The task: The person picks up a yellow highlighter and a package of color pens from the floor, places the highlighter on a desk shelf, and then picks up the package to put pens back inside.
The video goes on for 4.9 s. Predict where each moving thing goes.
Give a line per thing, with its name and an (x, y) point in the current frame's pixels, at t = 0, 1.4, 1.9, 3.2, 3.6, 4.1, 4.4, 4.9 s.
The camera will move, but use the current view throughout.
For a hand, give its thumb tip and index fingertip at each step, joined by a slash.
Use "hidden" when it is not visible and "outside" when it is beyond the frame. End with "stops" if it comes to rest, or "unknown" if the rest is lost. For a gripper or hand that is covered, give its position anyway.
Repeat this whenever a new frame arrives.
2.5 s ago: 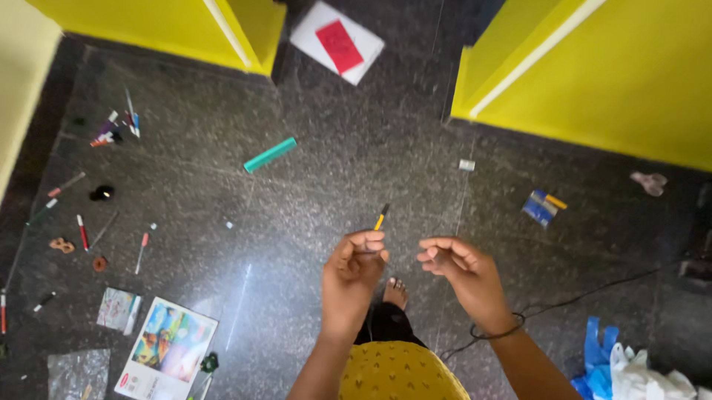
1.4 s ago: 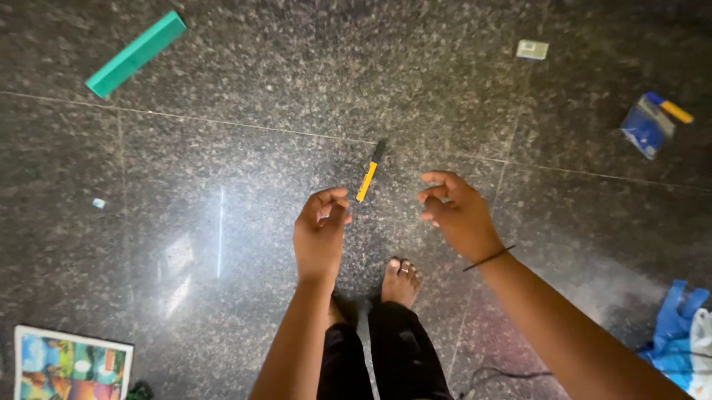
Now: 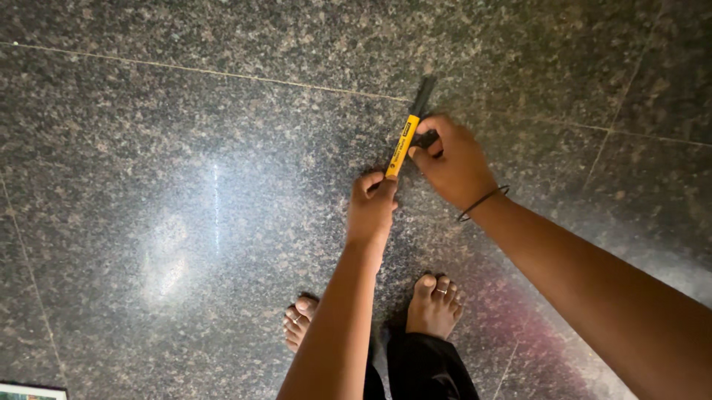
yellow highlighter with black cap: (408, 131) (366, 170) (387, 177) outside hidden hidden hidden hidden
left hand: (394, 172)/(386, 171) (305, 157)/(300, 136) (250, 124)/(271, 125) unknown
right hand: (414, 154)/(423, 133) (442, 177)/(429, 160) (550, 181)/(524, 183) unknown

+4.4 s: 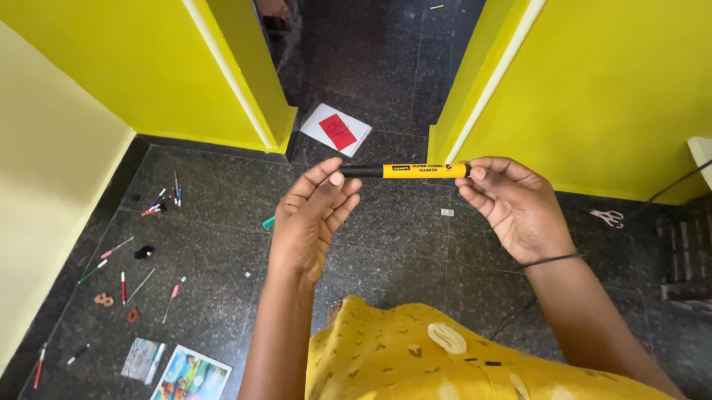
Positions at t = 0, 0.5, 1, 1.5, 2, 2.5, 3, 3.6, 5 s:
yellow highlighter with black cap: (404, 171) (401, 111) (447, 111) (548, 170) outside outside outside outside outside
left hand: (335, 179)/(338, 163) (339, 100)/(346, 91) (388, 83)/(400, 78) (493, 126)/(502, 123) (653, 202)/(662, 197) outside outside outside outside
right hand: (484, 172)/(477, 167) (471, 129)/(467, 123) (513, 151)/(510, 143) (624, 234)/(616, 223) outside outside outside outside outside

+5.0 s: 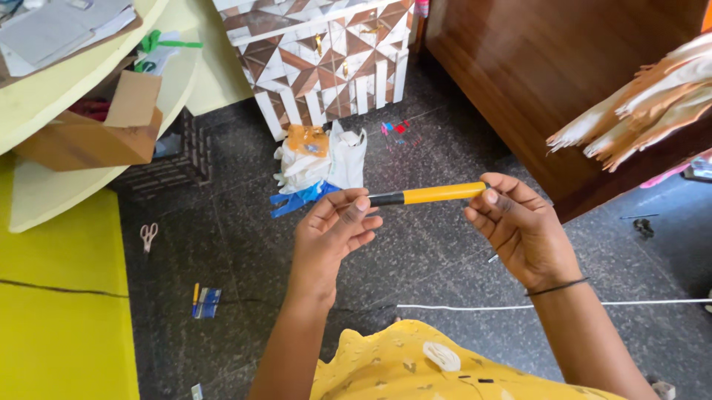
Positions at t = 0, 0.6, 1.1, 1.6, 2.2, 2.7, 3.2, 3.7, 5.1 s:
yellow highlighter with black cap: (426, 194) (427, 195) (435, 180) (454, 183) (438, 173) (438, 174) (436, 171) (440, 160) (360, 151)
left hand: (362, 203)/(364, 195) (366, 200)/(367, 194) (367, 183)/(371, 177) (386, 185)/(388, 177) (376, 172)/(378, 168) (378, 174)/(380, 171) (376, 169)/(379, 165) (380, 157)/(384, 153) (304, 158)/(308, 154)
right hand: (495, 194)/(486, 179) (497, 194)/(488, 184) (507, 181)/(496, 173) (531, 185)/(519, 176) (509, 178)/(499, 169) (506, 178)/(496, 169) (503, 175)/(493, 168) (508, 167)/(498, 160) (423, 145)/(414, 139)

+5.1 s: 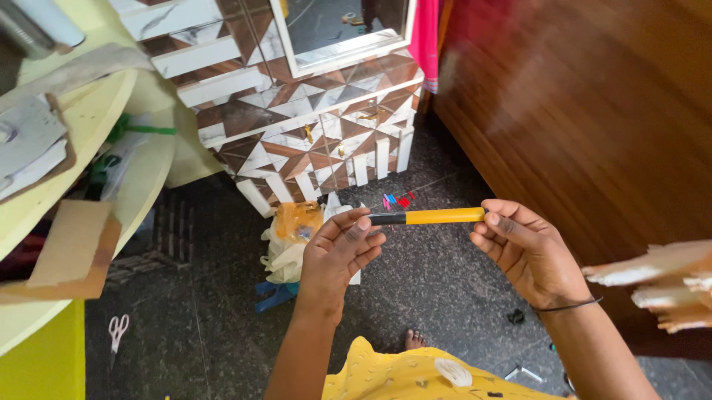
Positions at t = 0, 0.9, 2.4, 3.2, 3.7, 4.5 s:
yellow highlighter with black cap: (425, 217) (317, 175) (224, 76) (191, 81) (141, 105) (59, 141)
left hand: (364, 224)/(366, 216) (266, 195)/(270, 194) (197, 98)/(196, 100) (165, 102)/(167, 105) (110, 131)/(113, 135) (13, 177)/(23, 176)
right hand: (498, 215)/(487, 207) (370, 152)/(359, 150) (256, 48)/(247, 53) (217, 52)/(210, 59) (168, 72)/(159, 78) (94, 103)/(89, 114)

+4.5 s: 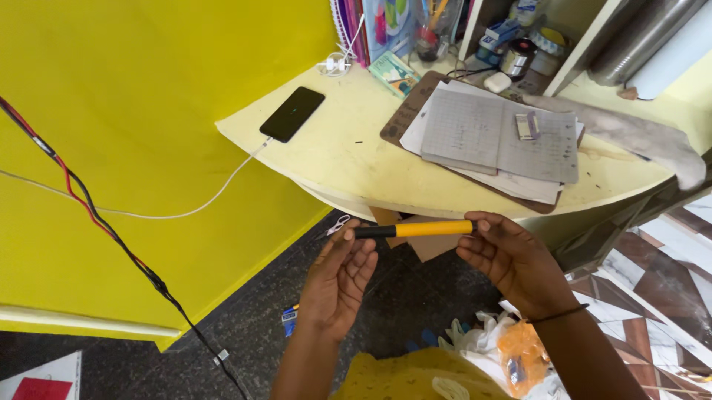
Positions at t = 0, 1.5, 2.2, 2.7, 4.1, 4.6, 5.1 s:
yellow highlighter with black cap: (415, 229) (384, 82) (344, 34) (351, 19) outside hidden hidden
left hand: (345, 236)/(356, 227) (332, 76)/(341, 70) (317, 4)/outside outside (315, 17)/outside (310, 22)/outside (291, 31)/(281, 0)
right hand: (490, 224)/(471, 220) (443, 90)/(434, 86) (354, 44)/(354, 36) (347, 24)/outside outside outside outside

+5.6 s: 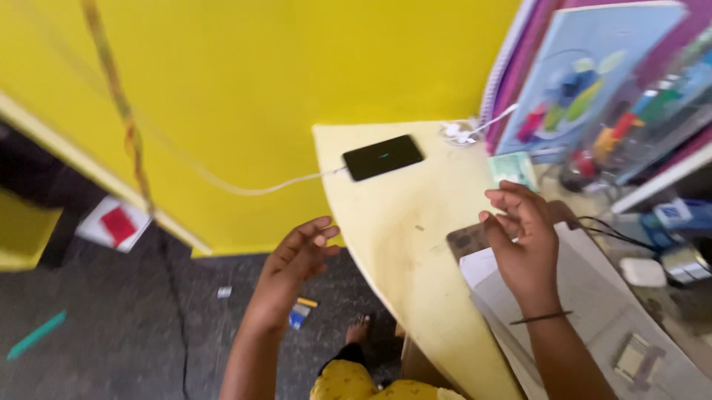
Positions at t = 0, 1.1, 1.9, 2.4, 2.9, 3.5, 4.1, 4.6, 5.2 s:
left hand: (320, 239)/(330, 224) outside outside outside outside outside/(91, 390) outside/(97, 380) (125, 380)/(136, 361) (213, 306)/(221, 295)
right hand: (485, 216)/(490, 196) (255, 399)/(245, 367) outside/(196, 391) (201, 387)/(196, 357) (237, 316)/(230, 300) (252, 293)/(246, 280) (242, 298)/(236, 288) (241, 293)/(242, 288) (250, 274)/(245, 269)

